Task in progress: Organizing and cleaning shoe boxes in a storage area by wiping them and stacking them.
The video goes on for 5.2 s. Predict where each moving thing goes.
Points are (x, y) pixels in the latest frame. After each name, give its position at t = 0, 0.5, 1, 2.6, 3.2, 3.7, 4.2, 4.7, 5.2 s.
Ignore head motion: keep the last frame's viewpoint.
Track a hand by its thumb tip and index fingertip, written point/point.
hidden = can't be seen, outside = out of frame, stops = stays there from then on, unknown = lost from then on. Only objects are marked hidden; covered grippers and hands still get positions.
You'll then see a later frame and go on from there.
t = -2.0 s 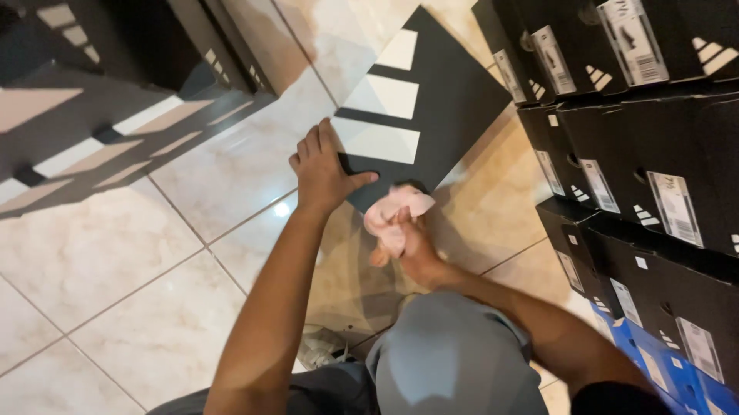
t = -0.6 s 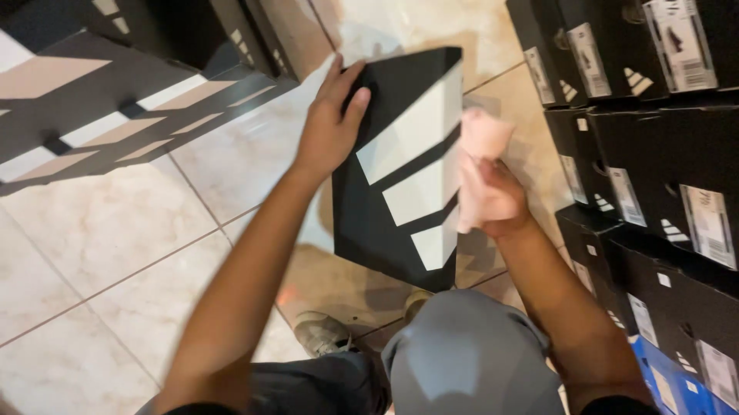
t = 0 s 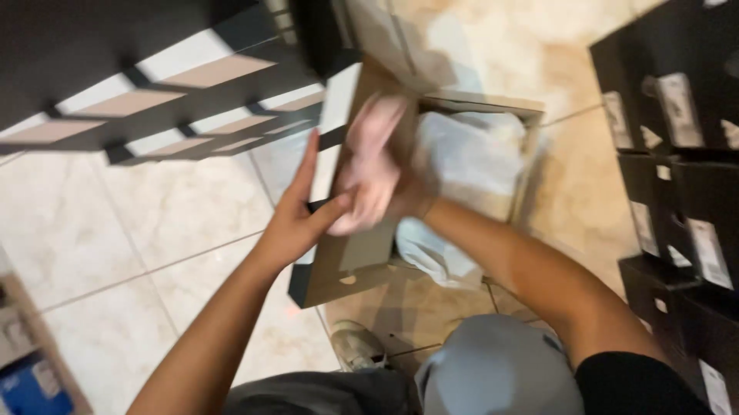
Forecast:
pink cloth: (369, 167) (400, 143) (411, 148) (571, 290) (521, 271) (573, 347) hidden hidden hidden
black Adidas shoe box: (421, 190) (414, 202) (414, 200) (483, 217) (471, 206) (526, 223) hidden hidden hidden
left hand: (353, 201)/(317, 131) (339, 203)/(323, 143) (339, 199)/(325, 143) (406, 237)/(416, 185) (449, 228)/(414, 198) (487, 293)/(428, 204) unknown
right hand: (369, 212)/(356, 202) (384, 167)/(380, 135) (386, 147)/(389, 164) (584, 282)/(563, 273) (505, 271)/(506, 271) (553, 361)/(559, 298) unknown

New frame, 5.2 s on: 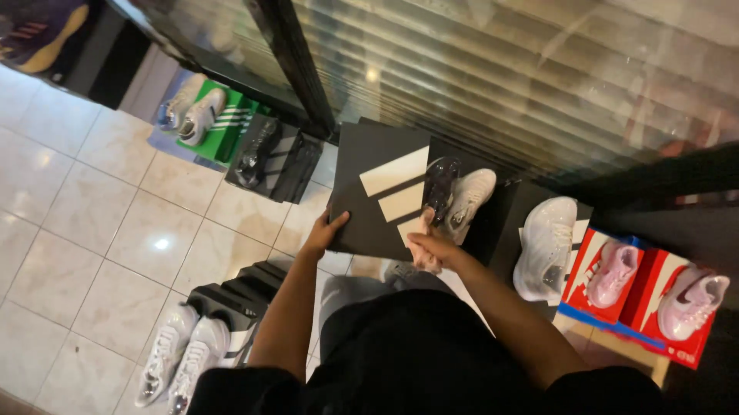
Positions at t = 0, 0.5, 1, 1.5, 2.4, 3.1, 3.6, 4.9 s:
pink cloth: (425, 244) (419, 233) (380, 232) (400, 239) outside outside outside outside
black Adidas shoe box: (380, 190) (375, 167) (377, 165) stops
left hand: (351, 214)/(337, 205) (346, 168)/(334, 163) (347, 169)/(343, 164) (342, 161)/(340, 142) outside outside outside outside
right hand: (407, 237)/(418, 233) (401, 233)/(413, 240) (379, 214)/(379, 222) (385, 217)/(402, 236) outside outside outside outside

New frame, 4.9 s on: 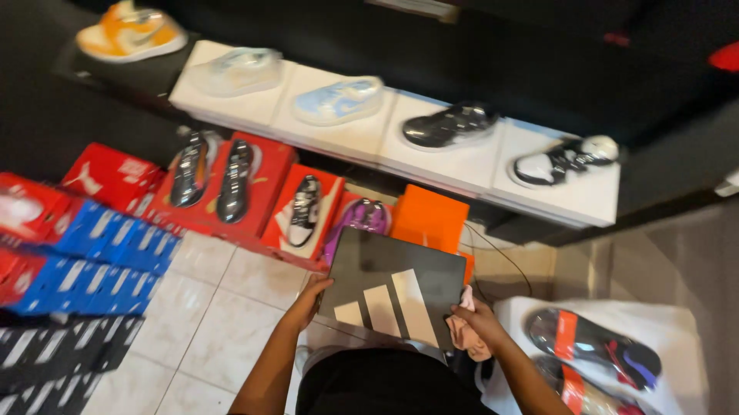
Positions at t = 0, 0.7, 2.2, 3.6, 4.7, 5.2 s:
pink cloth: (465, 329) (223, 332) outside outside outside outside
black Adidas shoe box: (393, 290) (143, 410) outside outside stops
left hand: (327, 281)/(330, 281) outside outside outside outside outside
right hand: (456, 309)/(453, 306) (205, 335)/(210, 331) outside outside outside outside

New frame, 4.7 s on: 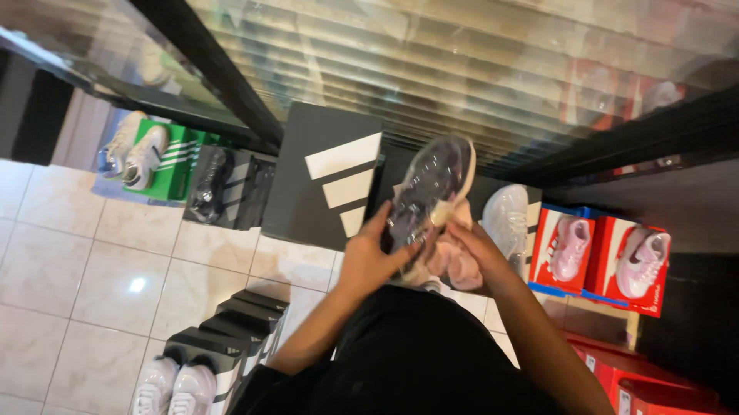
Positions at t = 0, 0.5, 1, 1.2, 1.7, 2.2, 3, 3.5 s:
pink cloth: (453, 251) (348, 230) (340, 228) (364, 224) (378, 312) (347, 412) outside outside
dark plastic-wrapped sneaker: (430, 194) (332, 161) (331, 166) (325, 168) stops
left hand: (416, 252)/(386, 207) (329, 198)/(299, 168) (326, 196)/(294, 167) (307, 199)/(289, 183) (367, 331)/(363, 360) outside outside outside
right hand: (447, 225)/(444, 226) (326, 221)/(331, 213) (321, 218)/(331, 206) (345, 212)/(372, 193) (377, 298)/(381, 296) (336, 404)/(338, 398) outside outside

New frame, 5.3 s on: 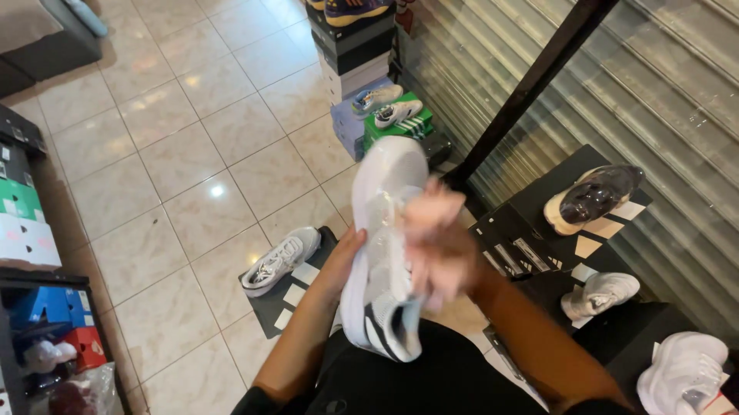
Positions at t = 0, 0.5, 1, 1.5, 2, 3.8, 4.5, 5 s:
pink cloth: (434, 242) (390, 178) (399, 249) (439, 246) (434, 198) (457, 164) (607, 253) (629, 249)
white sneaker with black stripes: (387, 248) (387, 254) (322, 191) (349, 203) (382, 223) (380, 241) (561, 213) (549, 172)
left hand: (364, 235)/(371, 214) (382, 250)/(364, 205) (320, 219)/(275, 194) (322, 222)/(295, 189) (356, 245)/(343, 202) (326, 273)/(345, 206) (570, 220)/(562, 178) (582, 176)/(562, 147)
right hand: (415, 279)/(421, 246) (380, 206)/(375, 178) (377, 273)/(381, 245) (418, 239)/(397, 211) (417, 192)/(398, 164) (419, 206)/(454, 175) (577, 251)/(575, 255) (628, 231)/(627, 225)

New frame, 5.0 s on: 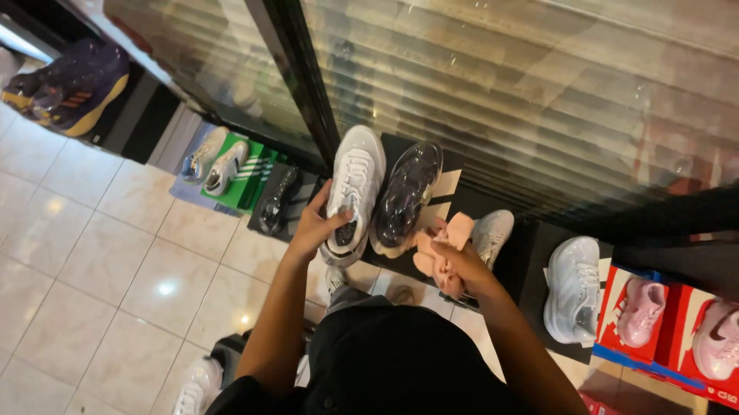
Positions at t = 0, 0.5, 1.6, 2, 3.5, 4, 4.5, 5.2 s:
pink cloth: (445, 251) (455, 241) (264, 365) (231, 411) (221, 373) (218, 392) outside outside
dark plastic-wrapped sneaker: (406, 198) (424, 201) (432, 193) stops
white sneaker with black stripes: (352, 194) (375, 197) (379, 189) stops
white sneaker with black stripes: (197, 387) (197, 387) (197, 387) (201, 391) (250, 299) (198, 341) (169, 332) (179, 349)
left hand: (357, 215)/(334, 181) (372, 201)/(359, 175) (242, 377)/(241, 371) outside (165, 408)/(188, 356) outside/(133, 399) outside/(103, 413) outside
right hand: (430, 242)/(437, 219) (441, 228)/(446, 215) (256, 383)/(248, 364) outside/(221, 403) (199, 358)/(204, 355) outside/(170, 360) outside outside

